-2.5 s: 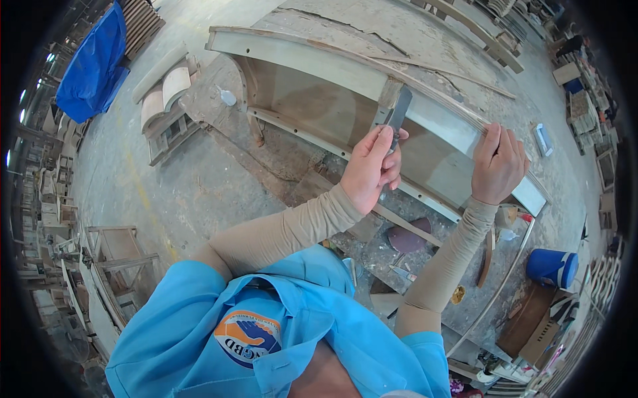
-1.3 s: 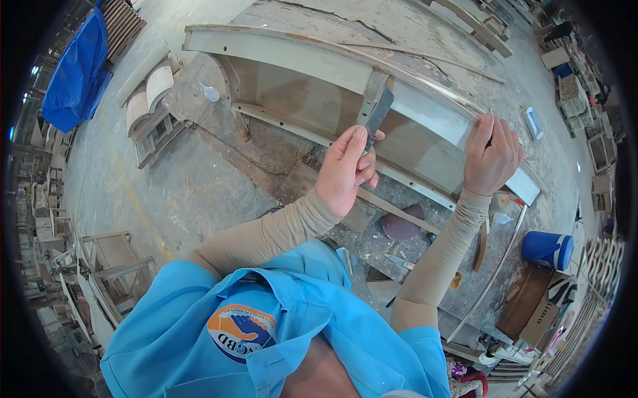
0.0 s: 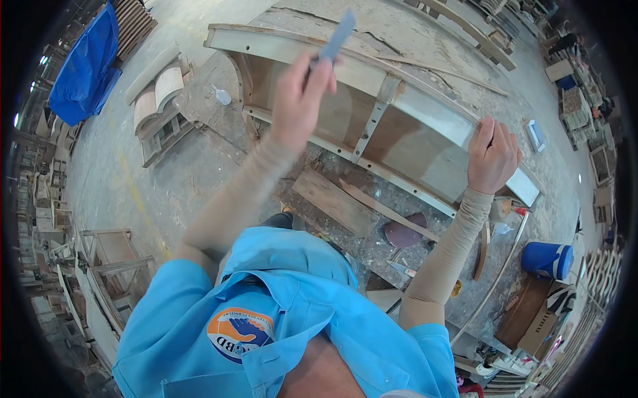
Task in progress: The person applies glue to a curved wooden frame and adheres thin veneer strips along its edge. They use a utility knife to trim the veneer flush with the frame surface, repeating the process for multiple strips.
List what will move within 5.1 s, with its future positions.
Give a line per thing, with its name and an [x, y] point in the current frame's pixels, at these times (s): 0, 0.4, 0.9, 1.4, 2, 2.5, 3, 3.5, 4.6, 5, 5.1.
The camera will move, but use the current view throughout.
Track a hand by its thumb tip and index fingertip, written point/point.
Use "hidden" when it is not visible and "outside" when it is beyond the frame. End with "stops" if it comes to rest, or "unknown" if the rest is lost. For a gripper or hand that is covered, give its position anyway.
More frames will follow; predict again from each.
utility knife with dark handle: [330, 47] [352, 20] [353, 21] [353, 21] [337, 26] [348, 46] [359, 48] [398, 96] [387, 132] stops
left hand: [327, 61]/[339, 64] [348, 28]/[344, 27] [351, 28]/[347, 27] [350, 29]/[347, 29] [327, 29]/[337, 26] [351, 37]/[359, 43] [353, 59]/[365, 67] [383, 77]/[406, 110] [381, 101]/[394, 136] [388, 107]/[397, 133] [388, 106]/[397, 131]
right hand: [487, 117]/[482, 126] [452, 120]/[468, 108] [395, 105]/[420, 73] [407, 107]/[434, 78] [459, 110]/[460, 113] [462, 124]/[466, 126] [472, 132]/[469, 139] [466, 143]/[468, 148] stops

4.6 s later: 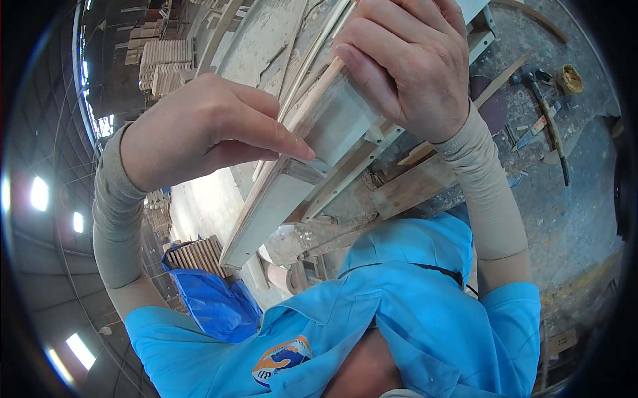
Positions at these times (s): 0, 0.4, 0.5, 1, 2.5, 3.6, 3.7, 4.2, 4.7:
utility knife with dark handle: [305, 160] [307, 159] [307, 157] [296, 147] [294, 150] [284, 145] [286, 144] [307, 157] [302, 155]
left hand: [266, 161]/[309, 156] [272, 158]/[307, 150] [270, 158]/[304, 150] [253, 147]/[290, 139] [266, 150]/[301, 148] [236, 136]/[266, 133] [236, 138]/[265, 135] [258, 153]/[298, 148] [271, 150]/[303, 145]

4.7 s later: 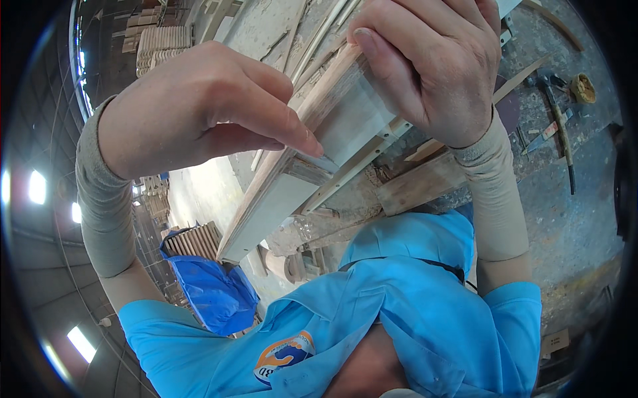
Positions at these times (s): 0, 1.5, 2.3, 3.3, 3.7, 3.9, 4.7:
utility knife with dark handle: [309, 157] [217, 80] [228, 79] stops
left hand: [274, 151]/[311, 147] [209, 109]/[202, 62] [234, 105]/[248, 74] [242, 106]/[254, 76] [244, 108]/[254, 81] [246, 104]/[259, 77] [242, 109]/[254, 79]
right hand: [354, 23]/[369, 22] [334, 12]/[340, 6] [316, 94]/[276, 66] [341, 115]/[338, 105] [352, 109]/[343, 99] [366, 57]/[355, 52] [337, 112]/[337, 108]

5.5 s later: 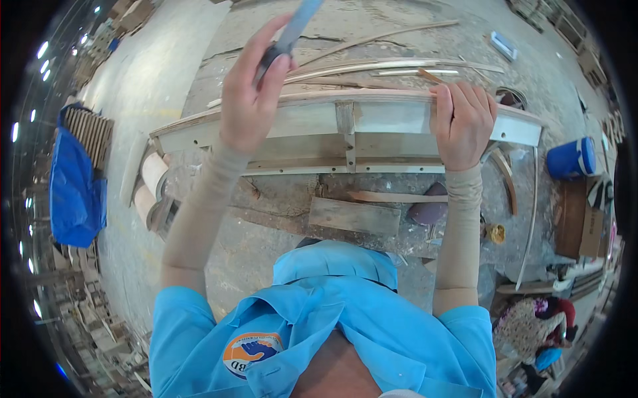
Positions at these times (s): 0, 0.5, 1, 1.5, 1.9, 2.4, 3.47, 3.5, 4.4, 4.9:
utility knife with dark handle: [289, 36] [299, 152] [340, 109] [350, 132] [348, 137] [354, 139] [355, 139] [354, 140] [356, 130] [299, 58]
left hand: [282, 63]/[285, 21] [296, 165]/[298, 135] [301, 93]/[349, 101] [322, 106]/[364, 132] [331, 109]/[356, 136] [344, 105]/[359, 133] [341, 111]/[363, 136] [342, 111]/[363, 137] [335, 104]/[369, 133] [295, 68]/[312, 50]
right hand: [437, 86]/[439, 91] [433, 90]/[436, 98] [428, 94]/[436, 104] [432, 102]/[439, 110] [430, 108]/[441, 117] [432, 112]/[442, 119] [435, 110]/[443, 119] [435, 110]/[443, 119] [434, 115]/[443, 123] [416, 128]/[432, 110]

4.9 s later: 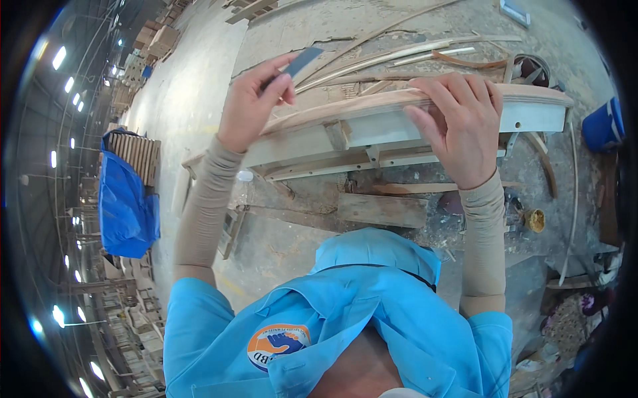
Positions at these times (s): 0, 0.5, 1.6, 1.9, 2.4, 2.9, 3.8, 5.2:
utility knife with dark handle: [290, 69] [311, 79] [323, 63] [329, 62] [331, 64] [314, 73] [297, 177] hidden
left hand: [288, 78]/[301, 59] [305, 87]/[316, 67] [315, 71]/[324, 52] [319, 70]/[328, 51] [321, 74]/[330, 54] [310, 80]/[319, 61] [291, 186]/[291, 171] [202, 146]/[188, 139]
right hand: [407, 111]/[421, 90] [365, 134]/[357, 98] [371, 123]/[374, 118] [377, 119]/[379, 113] [397, 97]/[400, 94] [377, 134]/[381, 110] [376, 105]/[359, 86] [402, 88]/[388, 75]

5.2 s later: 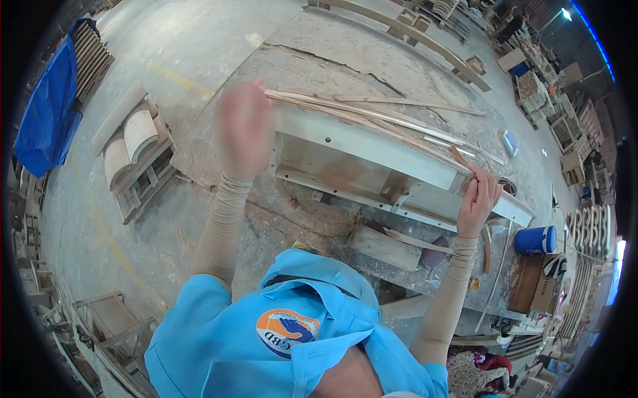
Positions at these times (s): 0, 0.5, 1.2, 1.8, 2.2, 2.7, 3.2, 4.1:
small white plastic glue bottle: [246, 157] [246, 157] [238, 157] [222, 165] [237, 77] [224, 86] [203, 89] [238, 88]
left hand: [269, 101]/[262, 80] [237, 137]/[233, 130] [249, 162]/[231, 147] [236, 165]/[227, 157] [257, 78]/[253, 71] [238, 85]/[243, 78] [213, 89]/[219, 82] [253, 99]/[257, 86]
right hand: [474, 180]/[471, 167] [472, 178]/[469, 164] [471, 174]/[469, 161] [467, 172]/[465, 159] [457, 171]/[461, 159] [517, 238]/[519, 237] [490, 205]/[488, 205] [523, 227]/[522, 226]

